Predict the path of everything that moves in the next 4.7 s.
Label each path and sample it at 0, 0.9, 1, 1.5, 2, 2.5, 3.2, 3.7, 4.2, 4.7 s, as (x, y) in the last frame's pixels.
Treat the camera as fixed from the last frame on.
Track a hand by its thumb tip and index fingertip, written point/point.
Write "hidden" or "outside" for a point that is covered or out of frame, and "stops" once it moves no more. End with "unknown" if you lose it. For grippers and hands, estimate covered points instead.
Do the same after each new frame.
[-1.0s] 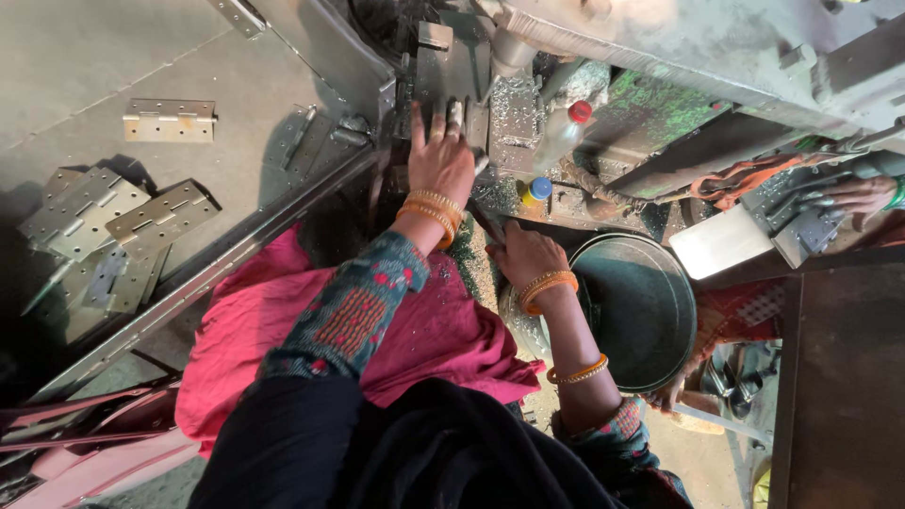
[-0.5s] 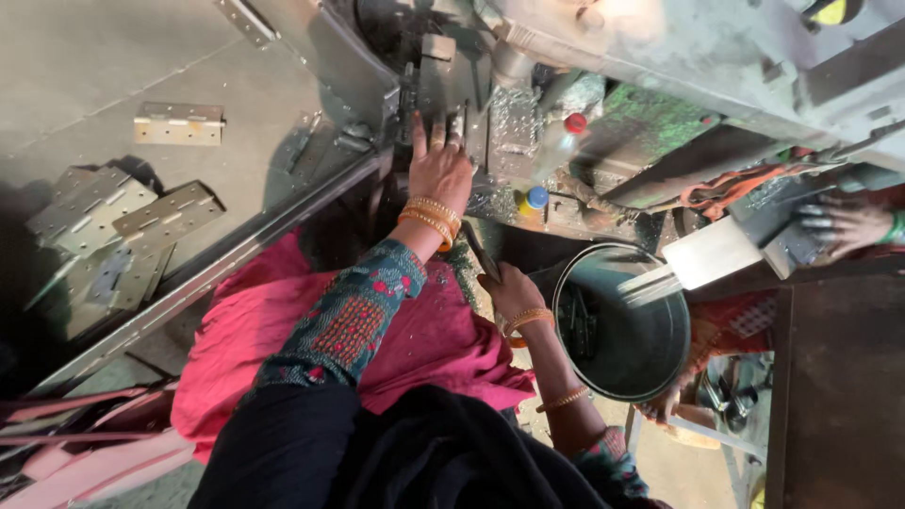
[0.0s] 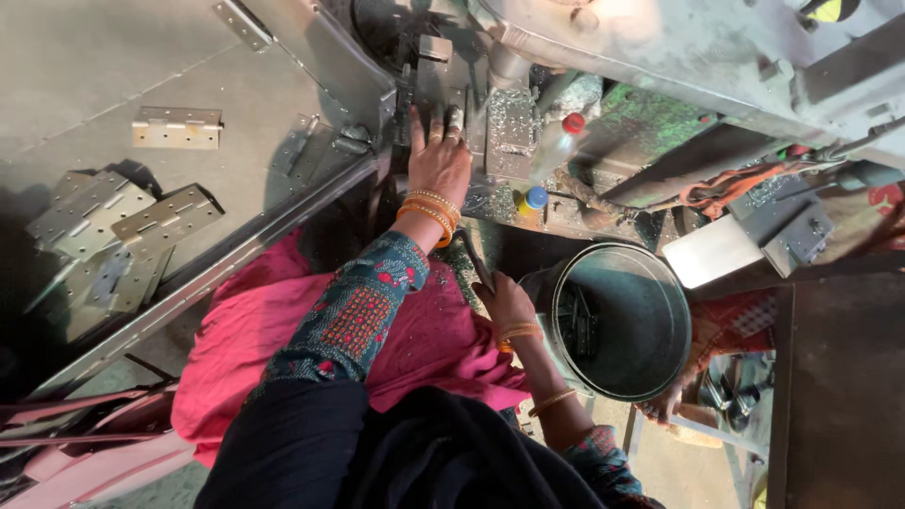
dark metal lever handle: (477, 262) (480, 256) (480, 255) (480, 257) (483, 258) (482, 219) (485, 232) (493, 240) (479, 266) (481, 260)
folded narrow steel hinge: (308, 147) (308, 147) (308, 147) (308, 147) (308, 147) (304, 134) (300, 145) (466, 147) hidden hidden
left hand: (461, 148)/(460, 135) (468, 142)/(458, 135) (460, 149)/(455, 149) (463, 136)/(456, 123) (468, 120)/(461, 86) (324, 157)/(290, 136) (290, 164)/(276, 129) (471, 179)/(464, 175) (468, 161)/(461, 142) (469, 145)/(461, 124)
right hand: (473, 284)/(491, 284) (476, 277)/(493, 283) (479, 274)/(496, 279) (480, 272)/(495, 276) (484, 282)/(496, 278) (502, 222)/(527, 214) (494, 243)/(511, 234) (484, 253)/(501, 235) (474, 281)/(488, 280) (477, 280)/(494, 282)

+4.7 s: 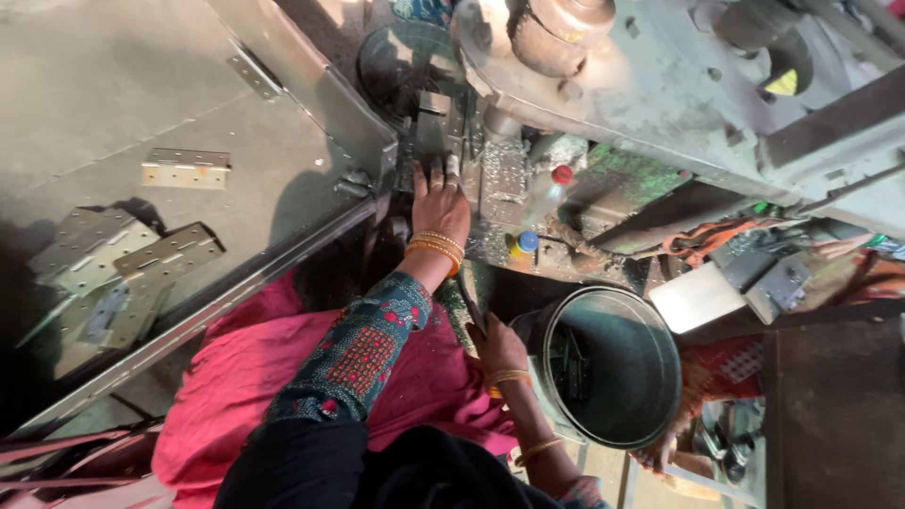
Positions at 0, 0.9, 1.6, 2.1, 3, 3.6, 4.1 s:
dark metal lever handle: (472, 304) (470, 304) (493, 286) (475, 274) (475, 298) (479, 302) (475, 308)
left hand: (462, 194)/(456, 174) (459, 177)/(457, 169) (493, 195)/(488, 194) (455, 203)/(458, 167) (459, 207)/(455, 207) (462, 173)/(457, 158) (468, 170)/(467, 145)
right hand: (468, 324)/(485, 325) (463, 327)/(480, 326) (506, 261)/(519, 255) (488, 284)/(502, 271) (473, 316)/(489, 319) (476, 317)/(495, 319) (475, 313)/(492, 312)

